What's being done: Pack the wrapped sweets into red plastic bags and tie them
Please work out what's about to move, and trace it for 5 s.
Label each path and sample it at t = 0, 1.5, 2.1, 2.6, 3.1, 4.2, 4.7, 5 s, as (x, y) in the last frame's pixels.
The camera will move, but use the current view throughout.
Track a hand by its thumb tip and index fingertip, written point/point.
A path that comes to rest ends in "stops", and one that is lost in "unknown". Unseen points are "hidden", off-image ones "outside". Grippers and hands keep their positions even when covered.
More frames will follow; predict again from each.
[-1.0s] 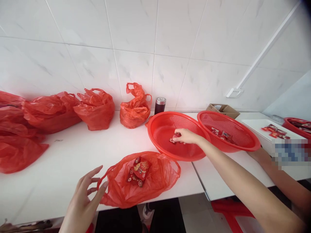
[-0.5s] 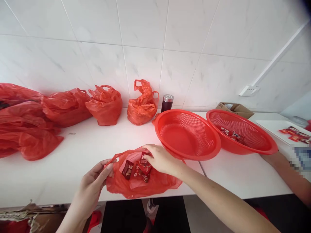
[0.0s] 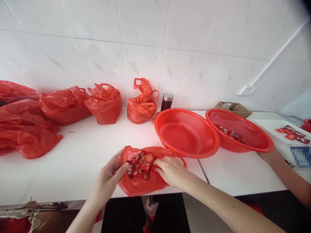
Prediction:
red plastic bag: (146, 172) (131, 171) (129, 153) (140, 178) (136, 183) (145, 171) (150, 171) (151, 170)
handful of red wrapped sweets: (143, 162) hidden hidden (142, 172) (137, 174) (146, 167) stops
left hand: (128, 162)/(125, 149) (75, 138)/(78, 142) (64, 106)/(74, 111) (104, 187)/(106, 157) (101, 186)/(101, 157) (132, 172)/(135, 154) (147, 160)/(142, 157) (148, 155)/(146, 153)
right hand: (157, 168)/(153, 167) (190, 135)/(190, 128) (178, 105)/(177, 100) (182, 166)/(175, 144) (172, 175)/(160, 160) (155, 163)/(150, 161) (156, 170)/(151, 170) (157, 173)/(151, 174)

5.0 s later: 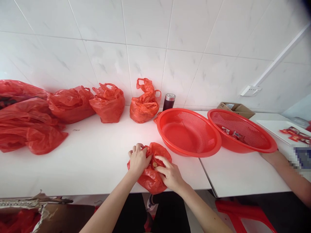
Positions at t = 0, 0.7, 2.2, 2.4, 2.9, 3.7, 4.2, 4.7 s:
red plastic bag: (153, 168) (147, 164) (142, 166) (140, 171) (139, 168) (147, 162) (144, 168) (144, 168)
left hand: (150, 154)/(148, 152) (107, 143)/(107, 146) (139, 130)/(137, 109) (152, 143)/(153, 121) (150, 125)/(144, 138) (138, 144)/(144, 144) (141, 141)/(148, 134) (111, 152)/(116, 158)
right hand: (160, 171)/(154, 172) (187, 137)/(184, 130) (166, 113)/(165, 112) (149, 116)/(148, 115) (149, 131)/(147, 125) (152, 130)/(143, 129) (157, 140)/(155, 151) (186, 144)/(190, 154)

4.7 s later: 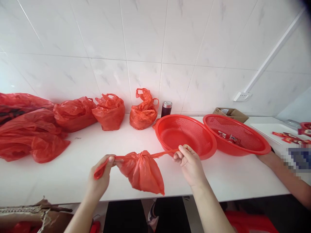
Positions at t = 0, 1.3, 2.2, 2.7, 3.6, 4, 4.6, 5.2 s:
red plastic bag: (143, 172) (145, 169) (141, 173) (143, 174) (48, 173) (53, 167) stops
red plastic bag: hidden hidden hidden hidden hidden (50, 142) (51, 133) (118, 150)
crumpled empty red plastic bag: hidden hidden hidden hidden hidden hidden (51, 134) (117, 150)
left hand: (113, 157)/(117, 163) (134, 155)/(134, 159) (122, 159)/(124, 164) (134, 155)/(137, 148) (49, 165)/(39, 168) (49, 149)/(40, 152) (45, 124)/(46, 125) (116, 140)/(120, 143)
right hand: (181, 148)/(185, 157) (160, 163)/(161, 164) (167, 164)/(170, 175) (169, 164)/(171, 173) (171, 164)/(172, 164) (169, 164)/(172, 164) (168, 163)/(172, 163) (205, 162)/(210, 165)

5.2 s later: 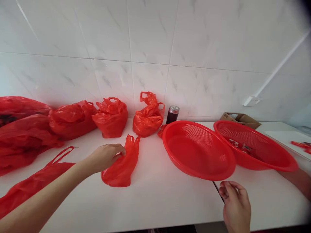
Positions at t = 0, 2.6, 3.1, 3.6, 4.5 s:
red plastic bag: (121, 166) hidden (185, 203) (170, 212) (158, 222)
crumpled empty red plastic bag: (121, 168) (126, 165) stops
red plastic colander basket: (254, 147) (199, 153) (196, 150) stops
right hand: (226, 182)/(231, 184) (226, 194)/(233, 177) (210, 203)/(199, 191) (203, 205)/(201, 189) (180, 230)/(170, 200)

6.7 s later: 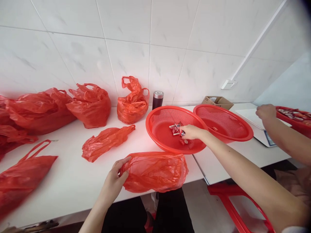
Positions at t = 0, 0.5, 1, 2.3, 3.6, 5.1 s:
red plastic bag: (155, 172) (155, 173) (155, 173) (159, 175) (148, 174) (150, 177)
handful of red wrapped sweets: (183, 137) (181, 133) (178, 137) (154, 171) (154, 171) (156, 175)
handful of red wrapped sweets: (175, 129) (175, 129) (175, 129) (176, 128) (141, 169) (142, 172)
left hand: (128, 170)/(131, 158) (128, 171)/(131, 158) (128, 173)/(130, 158) (129, 176)/(124, 164) (112, 172)/(109, 179) (110, 163)/(111, 154)
right hand: (184, 138)/(181, 135) (181, 136)/(178, 132) (180, 142)/(177, 138) (174, 134)/(173, 121) (139, 178)/(133, 164) (188, 158)/(187, 153)

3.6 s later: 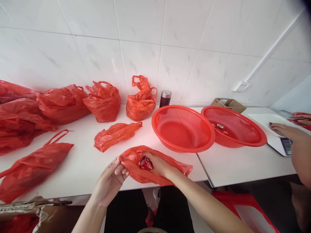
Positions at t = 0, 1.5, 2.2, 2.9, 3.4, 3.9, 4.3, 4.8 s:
red plastic bag: (153, 166) (155, 168) (154, 169) (150, 178) (145, 161) (148, 168) (155, 172) (147, 172)
handful of red wrapped sweets: (146, 165) (161, 168) hidden hidden hidden hidden hidden hidden
left hand: (121, 160)/(118, 167) (121, 151)/(122, 144) (93, 121)/(99, 121) (155, 126)/(151, 140) (148, 125)/(143, 139) (151, 147)/(153, 148) (141, 146)/(154, 140) (123, 159)/(125, 163)
right hand: (144, 170)/(139, 157) (192, 155)/(192, 150) (197, 113)/(197, 108) (158, 123)/(151, 116) (158, 134)/(156, 131) (158, 152)/(153, 138) (155, 143)/(146, 142) (173, 157)/(173, 164)

